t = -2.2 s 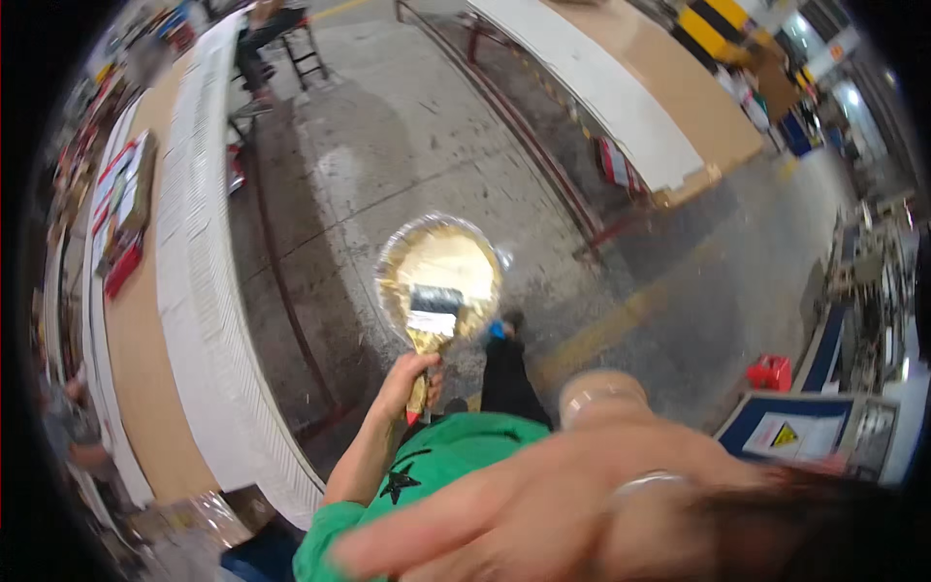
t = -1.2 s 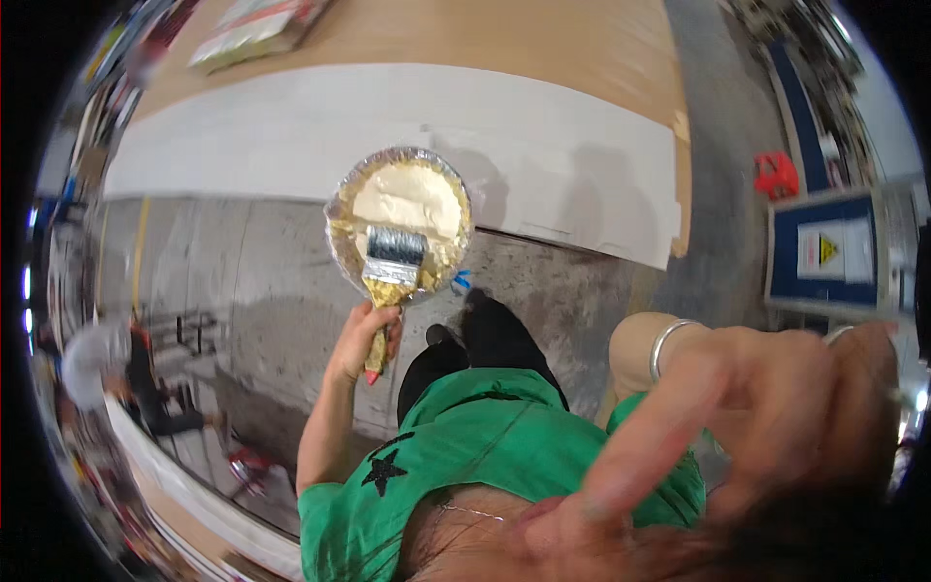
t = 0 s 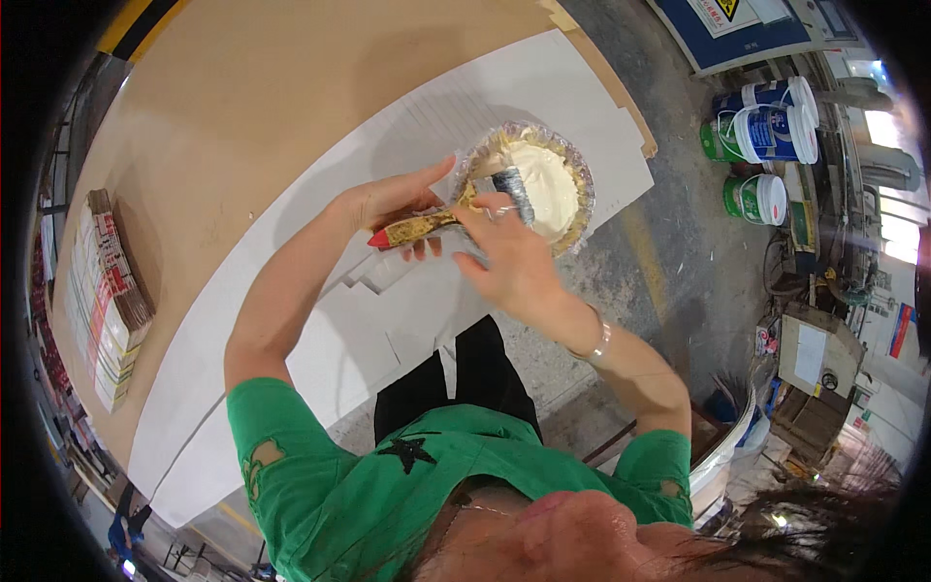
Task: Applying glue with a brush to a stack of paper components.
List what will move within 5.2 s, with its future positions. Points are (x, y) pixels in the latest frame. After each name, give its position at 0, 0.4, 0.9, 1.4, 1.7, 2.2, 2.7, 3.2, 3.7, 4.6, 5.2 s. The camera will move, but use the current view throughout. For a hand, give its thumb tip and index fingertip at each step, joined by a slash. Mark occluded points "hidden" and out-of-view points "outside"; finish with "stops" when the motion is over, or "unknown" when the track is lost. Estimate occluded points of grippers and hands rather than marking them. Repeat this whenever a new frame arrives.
yellow brush with red tip: (454, 212) (547, 168) (583, 187) (591, 187) (580, 195) (597, 201) (582, 214) (607, 223) (562, 207) (650, 271) (575, 322)
fanned stack of white cardboard blanks: (381, 313) (381, 313) (381, 313) (381, 313) (381, 313) (381, 313) (381, 313) (381, 313) (381, 313) (381, 313) (441, 301)
left hand: (454, 162)/(448, 231) (403, 139)/(426, 207) (309, 209)/(332, 224) (301, 236)/(316, 244) (319, 240)/(331, 246) (357, 258)/(365, 263) (475, 316)/(467, 304) (476, 333)/(466, 318) (437, 346)/(431, 330) (497, 308)/(486, 256) (469, 292)/(473, 263)
right hand: (470, 248)/(467, 222) (540, 174)/(540, 162) (609, 176)/(597, 177) (622, 178)/(607, 177) (607, 185)/(596, 186) (644, 188)/(627, 191) (609, 214)/(603, 205) (653, 219)/(636, 225) (554, 183)/(572, 202) (686, 302)/(667, 291) (605, 328)/(597, 325)

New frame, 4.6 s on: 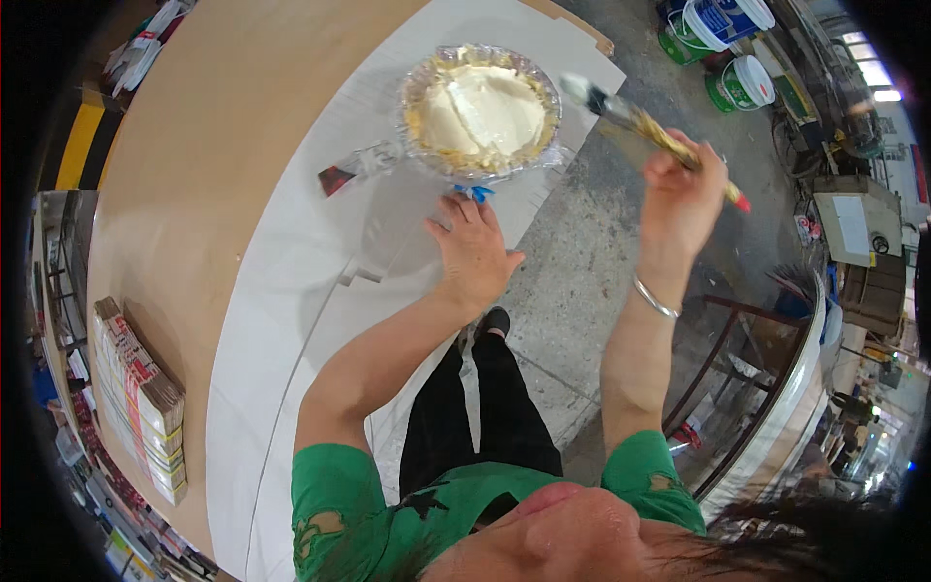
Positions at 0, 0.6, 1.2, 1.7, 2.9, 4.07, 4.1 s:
yellow brush with red tip: (652, 131) (602, 235) (596, 231) (605, 212) (631, 174) (592, 235) (594, 228)
fanned stack of white cardboard blanks: (371, 298) (421, 272) (421, 267) (411, 268) (415, 271) stops
left hand: (513, 256)/(478, 203) (475, 248)/(466, 215) (479, 253)/(473, 223) (475, 258)/(476, 231) (475, 268)/(471, 237) (481, 261)/(480, 235) (481, 260)/(479, 236)
right hand: (708, 147)/(682, 144) (637, 229)/(627, 229) (630, 215)/(621, 220) (637, 199)/(631, 206) (660, 161)/(649, 169) (606, 233)/(606, 237) (609, 226)/(609, 230)

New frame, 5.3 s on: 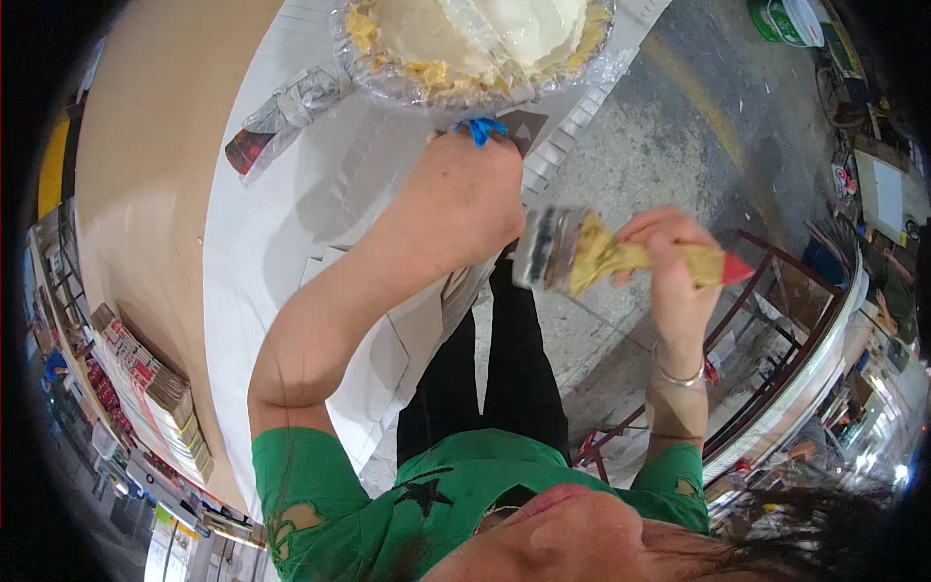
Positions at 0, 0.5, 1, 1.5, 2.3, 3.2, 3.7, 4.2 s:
yellow brush with red tip: (605, 255) (587, 298) (608, 309) (588, 294) (548, 298) (517, 360) (491, 404) (537, 426)
fanned stack of white cardboard blanks: (400, 247) (405, 286) (362, 327) (384, 296) (374, 303) (367, 319) (369, 331) (342, 371)
left hand: (492, 194)/(483, 186) (502, 186)/(491, 186) (457, 322)/(391, 298) (403, 319)/(380, 296) (408, 331)/(397, 320) (411, 331)/(403, 335) (417, 331)/(407, 332) (426, 369)/(380, 344)
right hand: (642, 236)/(636, 240) (635, 273)/(624, 278) (663, 313)/(647, 311) (639, 293)/(624, 292) (582, 302)/(576, 302) (543, 360)/(543, 357) (505, 398)/(507, 399) (575, 434)/(567, 432)

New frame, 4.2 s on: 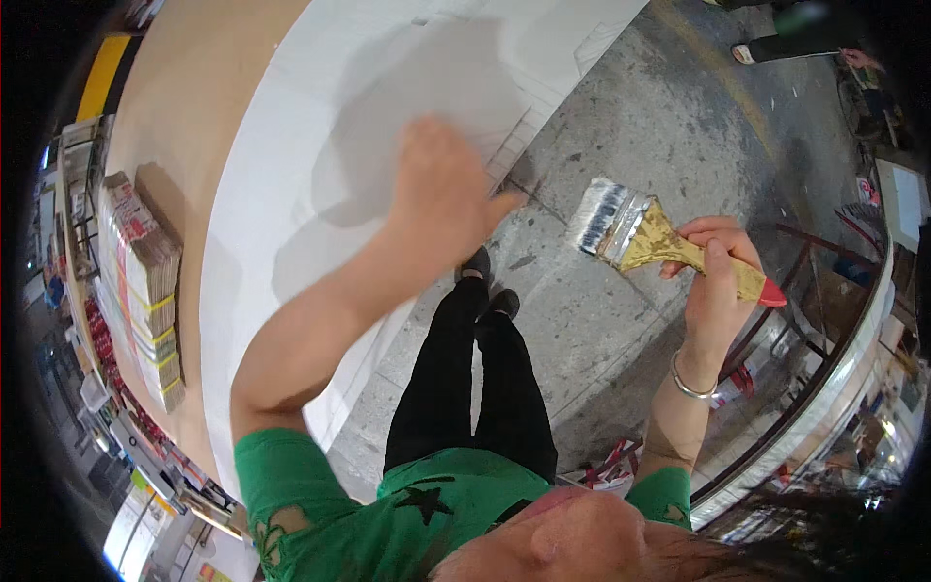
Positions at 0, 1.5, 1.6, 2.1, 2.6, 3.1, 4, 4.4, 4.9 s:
yellow brush with red tip: (658, 240) (545, 242) (556, 229) (495, 296) (488, 312) (565, 359) (467, 337) (495, 356) (479, 303)
fanned stack of white cardboard blanks: (393, 189) (390, 192) (390, 195) (382, 197) (374, 207) (359, 262) (329, 298) stops
left hand: (501, 202)/(452, 159) (416, 240)/(407, 229) (418, 240)/(409, 229) (420, 241)/(411, 245) (430, 233)/(415, 233) (441, 268)/(401, 231) (347, 334)/(344, 324) (345, 336)/(346, 328) (348, 337)/(343, 320)
right hand: (708, 240)/(697, 242) (597, 230)/(578, 235) (609, 216)/(591, 220) (527, 288)/(524, 286) (523, 306)/(522, 309) (618, 372)/(596, 363) (504, 330)/(493, 331) (503, 323)/(502, 294) (461, 281)/(467, 219)

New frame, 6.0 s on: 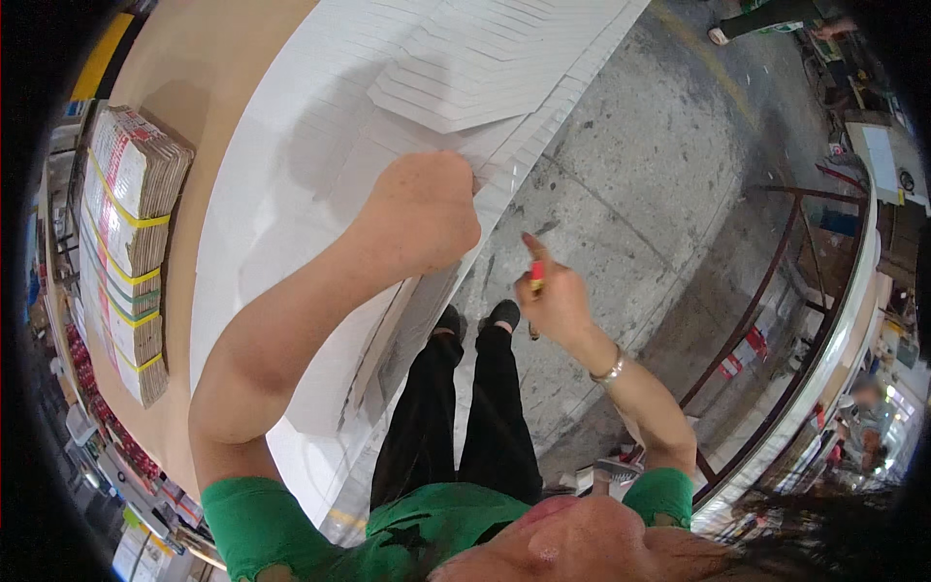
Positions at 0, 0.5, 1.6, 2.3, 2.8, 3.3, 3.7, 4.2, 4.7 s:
yellow brush with red tip: (535, 297) (569, 186) (570, 240) (567, 216) (553, 194) (565, 189) (564, 204) (568, 181) (570, 181)
left hand: (455, 199)/(443, 195) (447, 199)/(442, 205) (451, 202)/(442, 197) (439, 203)/(433, 206) (442, 203)/(430, 200) (443, 203)/(431, 201) (445, 201)/(427, 198) (439, 202)/(429, 202) (434, 201)/(421, 202)
right hand: (530, 274)/(533, 218) (561, 150)/(573, 90) (558, 213)/(545, 149) (553, 192)/(549, 132) (538, 191)/(532, 136) (545, 178)/(539, 130) (547, 188)/(538, 134) (553, 164)/(550, 117) (557, 156)/(557, 108)

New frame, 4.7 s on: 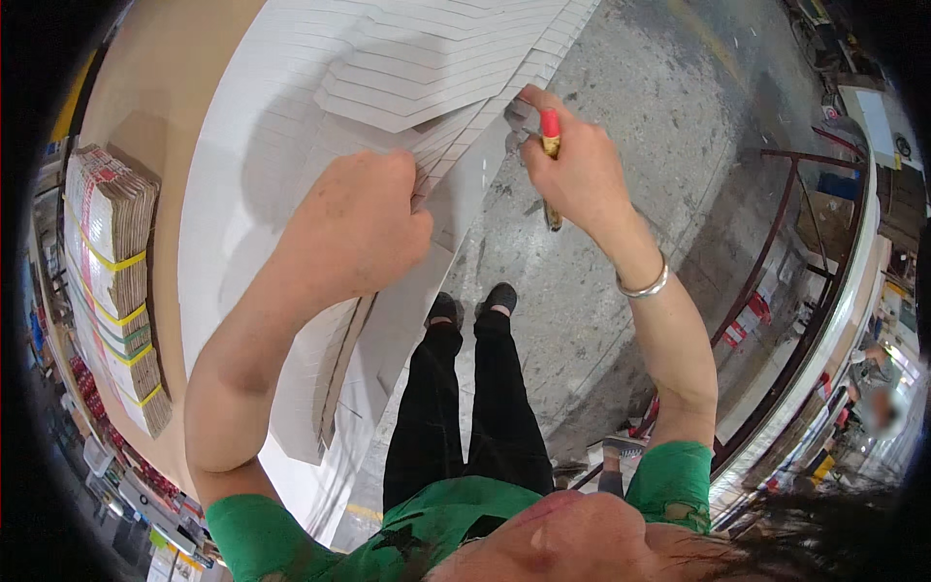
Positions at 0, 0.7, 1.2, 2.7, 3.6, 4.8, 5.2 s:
yellow brush with red tip: (551, 169) (559, 146) (560, 152) (603, 164) (543, 248) (572, 353) (542, 314)
fanned stack of white cardboard blanks: (390, 145) (391, 146) (387, 146) (392, 152) (370, 167) (342, 296) (334, 302)
left hand: (399, 210)/(387, 210) (400, 209)/(382, 207) (403, 209)/(388, 203) (396, 218)/(395, 204) (417, 212)/(406, 204) (407, 341)/(338, 295) (359, 349)/(333, 306)
right hand: (535, 142)/(531, 90) (543, 120)/(539, 83) (550, 122)/(546, 88) (661, 144)/(655, 152) (605, 221)/(605, 225) (630, 352)/(622, 357) (607, 315)/(597, 319)

